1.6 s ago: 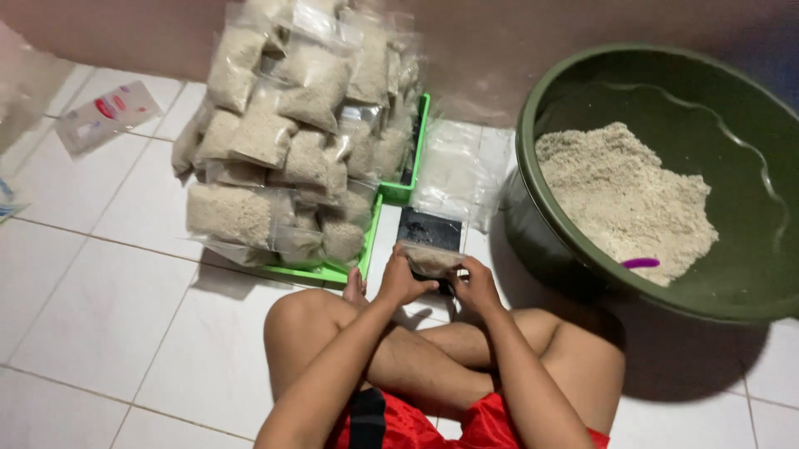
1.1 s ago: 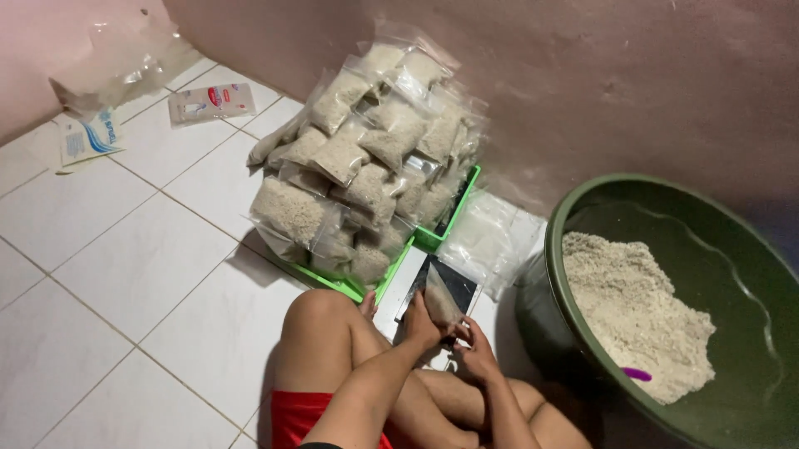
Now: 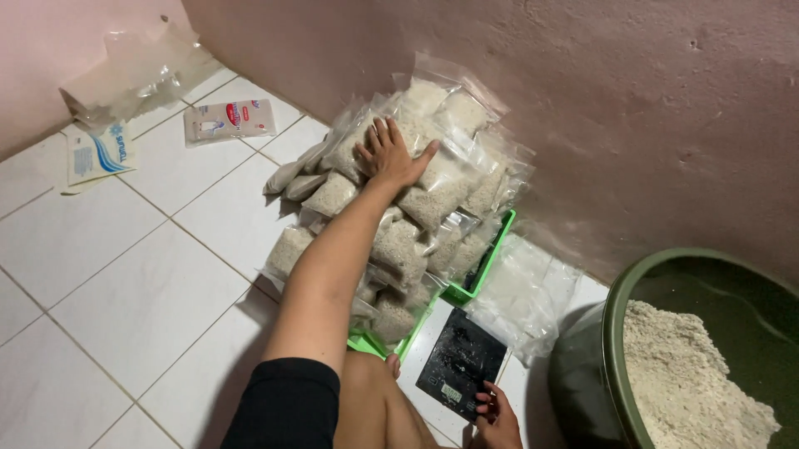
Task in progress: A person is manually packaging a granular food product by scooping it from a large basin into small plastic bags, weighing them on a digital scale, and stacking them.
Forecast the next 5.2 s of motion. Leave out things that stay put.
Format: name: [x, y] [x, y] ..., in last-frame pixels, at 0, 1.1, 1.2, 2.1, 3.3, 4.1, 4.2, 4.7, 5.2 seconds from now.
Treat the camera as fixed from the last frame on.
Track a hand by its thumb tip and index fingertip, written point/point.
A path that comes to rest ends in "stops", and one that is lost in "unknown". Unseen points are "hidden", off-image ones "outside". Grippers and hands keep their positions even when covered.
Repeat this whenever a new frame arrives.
filled plastic bag of grain: [390, 140] [404, 156] stops
clear zip bag: hidden hidden hidden [509, 325] [487, 410] [479, 417] [485, 418] [477, 415] [490, 415]
left hand: [436, 143]/[389, 118] [463, 432]/[454, 396] [461, 427]/[455, 394] [472, 393]/[463, 370] outside/[490, 377] outside/[490, 386] outside/[496, 390] [481, 420]/[482, 406] [462, 417]/[476, 414]
right hand: [482, 422]/[484, 384] [488, 342]/[483, 322] [494, 342]/[491, 322] [518, 341]/[517, 329] [499, 432]/[501, 419] [494, 412]/[496, 410] [497, 408]/[497, 409] [500, 409]/[502, 406] [515, 410]/[518, 399]

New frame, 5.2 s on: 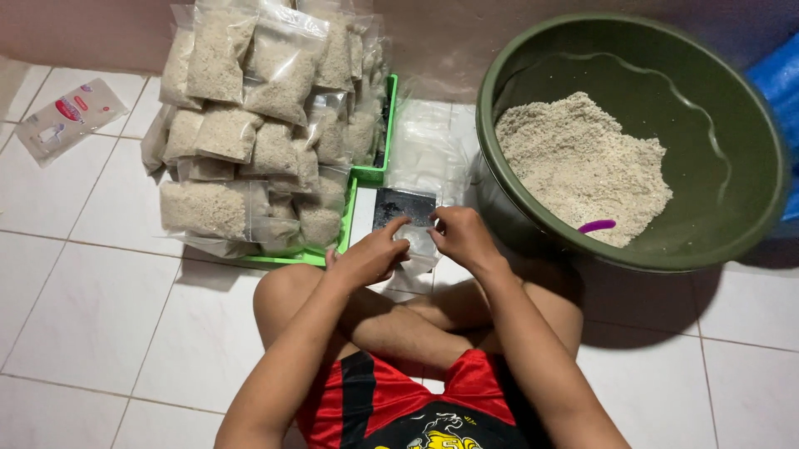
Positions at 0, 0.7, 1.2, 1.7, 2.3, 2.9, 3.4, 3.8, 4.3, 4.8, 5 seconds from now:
clear zip bag: [418, 246] [416, 240] [414, 241] [412, 230] [430, 269] [418, 250] [412, 248] [398, 240] [396, 244] [379, 223] [440, 162]
purple plastic scoop: [595, 226] [595, 226] [595, 226] [595, 226] [595, 226] [595, 226] [595, 226] [595, 226] [595, 226] [595, 226] [573, 233]
left hand: [398, 260]/[407, 252] [400, 251]/[394, 244] [412, 274]/[417, 260] [409, 267]/[354, 183] [442, 307]/[440, 229] [420, 272]/[422, 218] [425, 277]/[426, 227] [406, 259]/[391, 212] [410, 263]/[385, 215] [409, 242]/[364, 197] [476, 185]/[424, 128]
right hand: [435, 231]/[434, 222] [424, 290]/[415, 231] [419, 281]/[418, 212] [414, 272]/[418, 210] [411, 282]/[421, 220] [430, 247]/[447, 197] [433, 234]/[434, 183] [464, 205]/[454, 189] [430, 264]/[411, 220] [521, 196]/[520, 183] [575, 206]/[587, 194]

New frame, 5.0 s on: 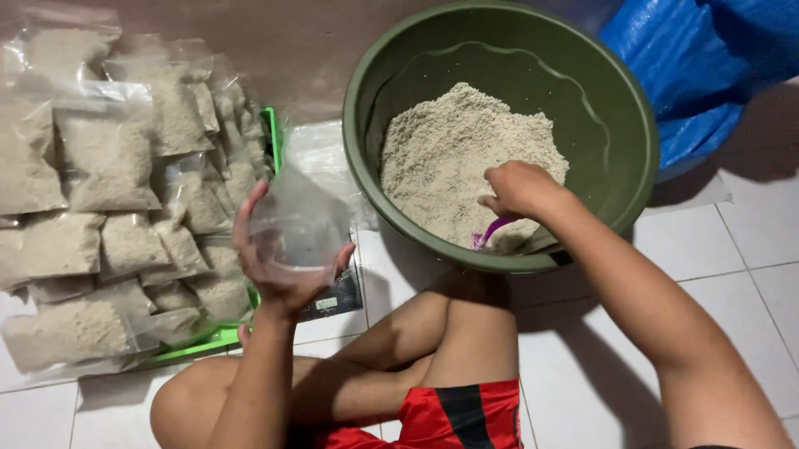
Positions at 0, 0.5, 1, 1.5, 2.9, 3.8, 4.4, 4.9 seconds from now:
clear zip bag: [297, 231] [433, 121] [415, 105] [418, 105] [427, 112] [442, 134] [454, 158] [448, 156]
purple plastic scoop: [492, 229] [464, 260] [492, 114] [449, 174] [460, 202] [495, 171] [497, 135] [455, 145]
left hand: [355, 237]/[256, 204] [448, 156]/[423, 84] [443, 132]/[394, 66] [443, 137]/[395, 65] [445, 145]/[413, 71] [444, 178]/[437, 98] [449, 196]/[456, 120] [446, 198]/[450, 121]
right hand: [486, 203]/[497, 186] [476, 245]/[479, 242] [521, 131]/[522, 141] [468, 188]/[467, 179] [480, 199]/[484, 205] [522, 169]/[530, 179] [542, 130]/[569, 144] [484, 146]/[495, 146]

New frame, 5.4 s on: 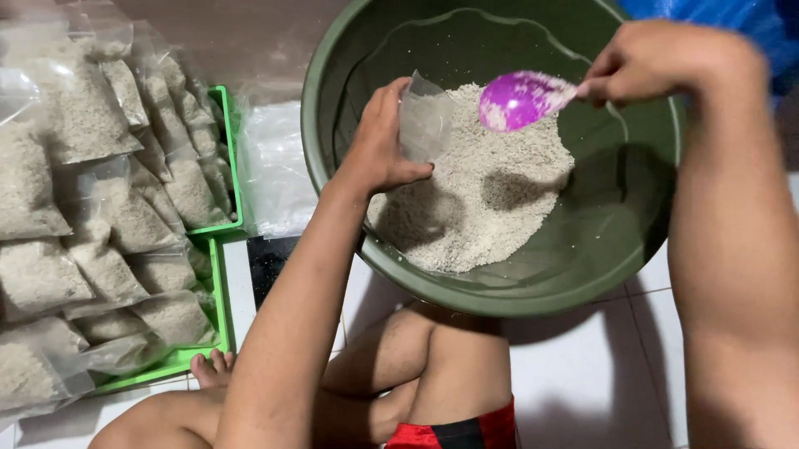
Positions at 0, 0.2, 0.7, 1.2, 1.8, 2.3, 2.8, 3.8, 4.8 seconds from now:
clear zip bag: [426, 121] [417, 109] [412, 110] [414, 111] [418, 131] [423, 141] [428, 155] [400, 100] [397, 105]
purple plastic scoop: [522, 100] [473, 171] [447, 214] [445, 222] [477, 138] [486, 100] [440, 147] [478, 94] [424, 218]
left hand: [424, 168]/[409, 81] [420, 163]/[400, 68] [412, 159]/[397, 70] [415, 162]/[396, 71] [417, 187]/[403, 98] [423, 194]/[411, 103] [421, 200]/[416, 111] [414, 142]/[369, 65] [409, 148]/[364, 67]
right hand: [590, 96]/[601, 98] [522, 158]/[521, 164] [471, 204]/[471, 209] [456, 205]/[451, 213] [513, 132]/[522, 145] [551, 104]/[538, 108] [489, 149]/[503, 155] [530, 104]/[533, 97] [449, 201]/[445, 205]

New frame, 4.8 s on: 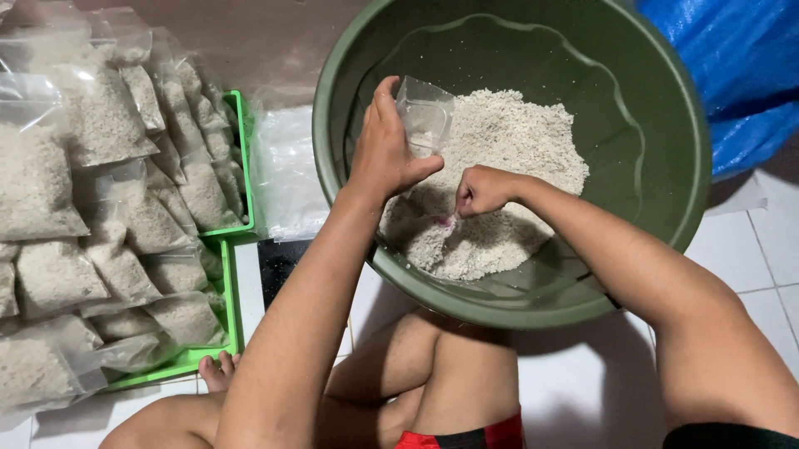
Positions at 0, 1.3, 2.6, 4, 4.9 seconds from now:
clear zip bag: [423, 118] [437, 150] [435, 148] [424, 154] [426, 149]
purple plastic scoop: [442, 229] [469, 120] [466, 236] [516, 119] [489, 243]
left hand: [432, 160]/[393, 80] [443, 180]/[411, 86] [439, 179]/[414, 98] [438, 176]/[402, 92] [435, 169]/[398, 89]
right hand: [467, 214]/[464, 218] [515, 140]/[519, 141] [490, 223]/[493, 220] [572, 129]/[568, 136] [471, 153]/[467, 118]

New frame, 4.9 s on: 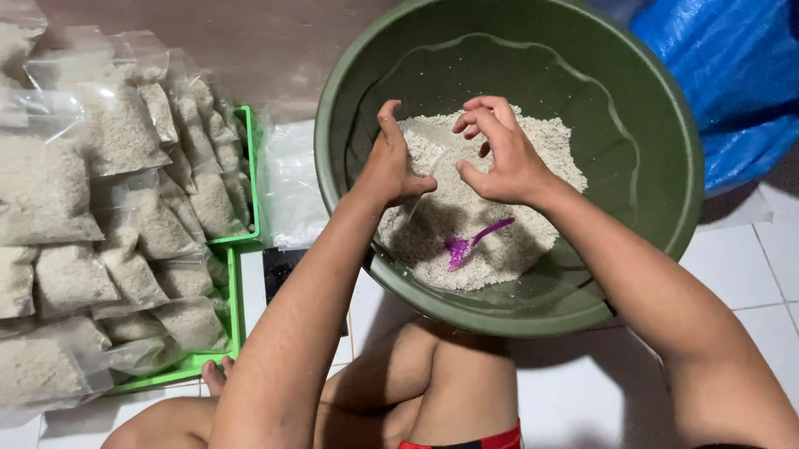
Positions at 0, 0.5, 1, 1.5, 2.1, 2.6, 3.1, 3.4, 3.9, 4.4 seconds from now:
clear zip bag: [422, 160] [429, 166] [435, 178] [447, 184] [447, 187] [459, 124] [238, 263] [293, 300] [299, 301] [290, 300]
left hand: [430, 178]/[395, 103] [436, 196]/[408, 110] [413, 187]/[417, 165] [407, 193]/[428, 166] [409, 192]/[421, 172] [415, 113]/[423, 97] [213, 279]/[195, 264] [271, 309]/[271, 302] [268, 303]/[251, 286] [280, 302]/[260, 278]
right hand: [463, 163]/[459, 131] [445, 167]/[447, 166] [454, 173]/[456, 171] [475, 165]/[476, 166] [481, 193]/[479, 191] [530, 118]/[511, 118] [284, 228]/[286, 239] [322, 290]/[320, 289] [331, 295]/[338, 290] [310, 309]/[310, 299]

